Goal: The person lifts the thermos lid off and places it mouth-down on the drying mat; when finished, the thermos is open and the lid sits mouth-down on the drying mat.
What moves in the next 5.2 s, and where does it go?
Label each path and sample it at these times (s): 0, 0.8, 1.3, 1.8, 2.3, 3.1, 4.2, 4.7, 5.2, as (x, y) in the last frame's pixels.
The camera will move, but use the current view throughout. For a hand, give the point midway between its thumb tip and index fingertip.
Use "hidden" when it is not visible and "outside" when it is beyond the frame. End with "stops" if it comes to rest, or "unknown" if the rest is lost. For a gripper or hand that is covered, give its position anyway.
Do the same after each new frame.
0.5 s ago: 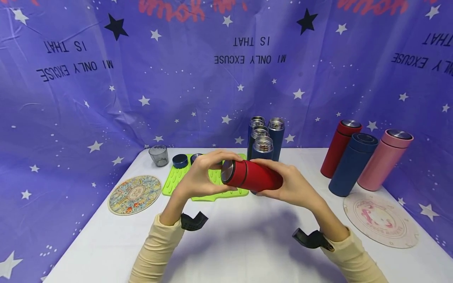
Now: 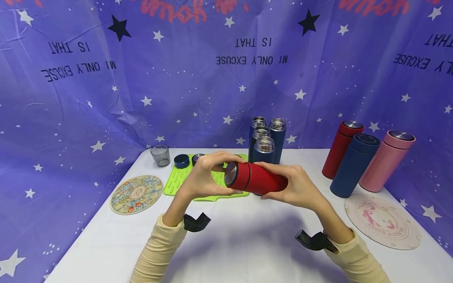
red thermos body: (268, 180) (276, 177) (277, 176) (271, 178) (278, 176) (278, 176) (281, 174) (280, 177) (282, 170)
red thermos lid with steel top: (237, 175) (237, 168) (237, 169) (239, 174) (239, 168) (238, 169) (239, 166) (240, 171) (233, 157)
left hand: (241, 179) (241, 171) (241, 171) (242, 177) (242, 169) (242, 171) (241, 165) (242, 173) (235, 158)
right hand: (258, 183) (259, 178) (260, 178) (261, 180) (260, 179) (260, 179) (263, 175) (263, 177) (268, 172)

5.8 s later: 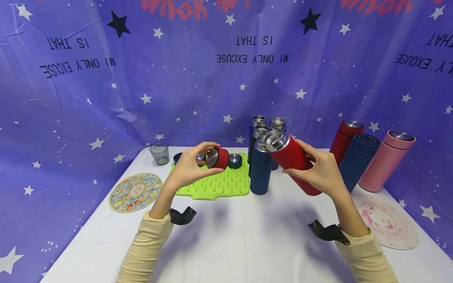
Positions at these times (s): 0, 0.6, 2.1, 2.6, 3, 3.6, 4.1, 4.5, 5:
red thermos body: (293, 161) (298, 157) (282, 155) stops
red thermos lid with steel top: (217, 158) (185, 165) (178, 175) stops
left hand: (219, 159) (187, 166) (178, 174) (177, 175) (175, 173) (190, 185) (190, 189) stops
right hand: (289, 157) (300, 147) (285, 147) (282, 149) (284, 154) (299, 166) (343, 164) (373, 164) (364, 162)

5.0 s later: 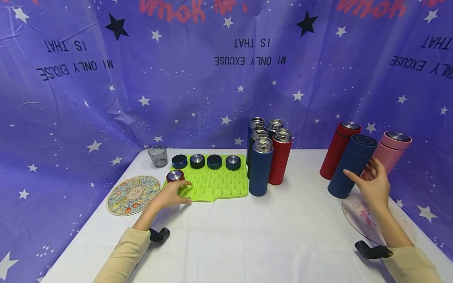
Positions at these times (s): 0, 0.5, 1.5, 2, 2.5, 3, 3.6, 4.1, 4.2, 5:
navy blue thermos body: (350, 171) (349, 171) (327, 176) (288, 183) (262, 181) (256, 183) (260, 183) (265, 181) (267, 182) (271, 181)
navy blue thermos lid: (363, 144) (363, 144) (339, 148) (290, 154) (247, 156) (231, 176) (232, 177) (233, 172) stops
left hand: (189, 193) (190, 194) (205, 166) (225, 161) (229, 163) (239, 179) (238, 180) (237, 172) stops
right hand: (361, 162) (358, 159) (334, 167) (291, 173) (257, 174) (249, 185) (250, 185) (250, 183) stops

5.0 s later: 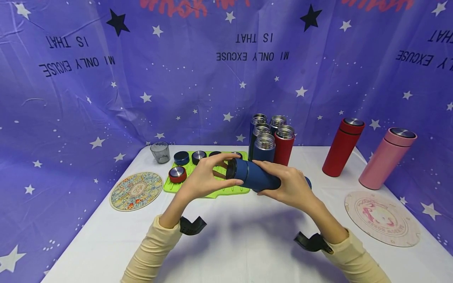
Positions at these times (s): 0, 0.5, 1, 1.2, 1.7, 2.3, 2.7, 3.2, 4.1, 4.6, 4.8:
navy blue thermos body: (273, 178) (268, 179) (267, 181) (267, 181) (275, 180) (269, 179) (277, 178) (271, 178) (280, 173) stops

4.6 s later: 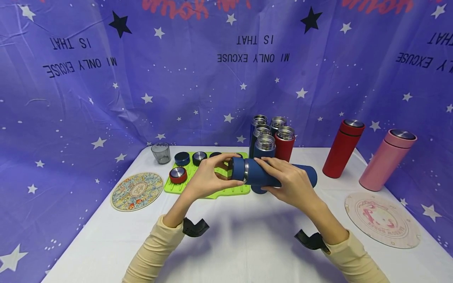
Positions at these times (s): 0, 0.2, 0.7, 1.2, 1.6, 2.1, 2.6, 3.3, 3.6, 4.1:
navy blue thermos body: (280, 174) (280, 172) (280, 168) (272, 164) (285, 169) (287, 175) (293, 170) (288, 170) stops
navy blue thermos lid: (237, 168) (237, 167) (229, 160) (224, 160) (219, 163) (207, 167) (202, 171) (201, 173) stops
left hand: (240, 171) (238, 168) (231, 162) (227, 161) (222, 163) (209, 168) (203, 172) (200, 173) (199, 172) (197, 187)
right hand: (258, 176) (259, 174) (265, 169) (270, 167) (280, 165) (287, 168) (294, 164) (291, 161) stops

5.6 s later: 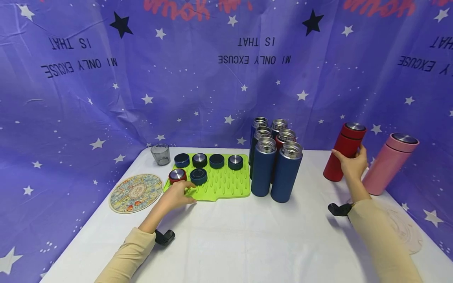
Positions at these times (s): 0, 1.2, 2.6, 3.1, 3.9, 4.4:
red thermos body: (343, 156) (342, 171) (265, 181) (264, 183) (268, 179) (274, 181)
red thermos lid with steel top: (354, 130) (357, 137) (242, 167) (238, 175) (237, 171) (238, 176)
left hand: (194, 195) (207, 186) (238, 168) (243, 178) (241, 173) (242, 179)
right hand: (347, 144) (345, 159) (257, 181) (255, 185) (257, 181) (259, 183)

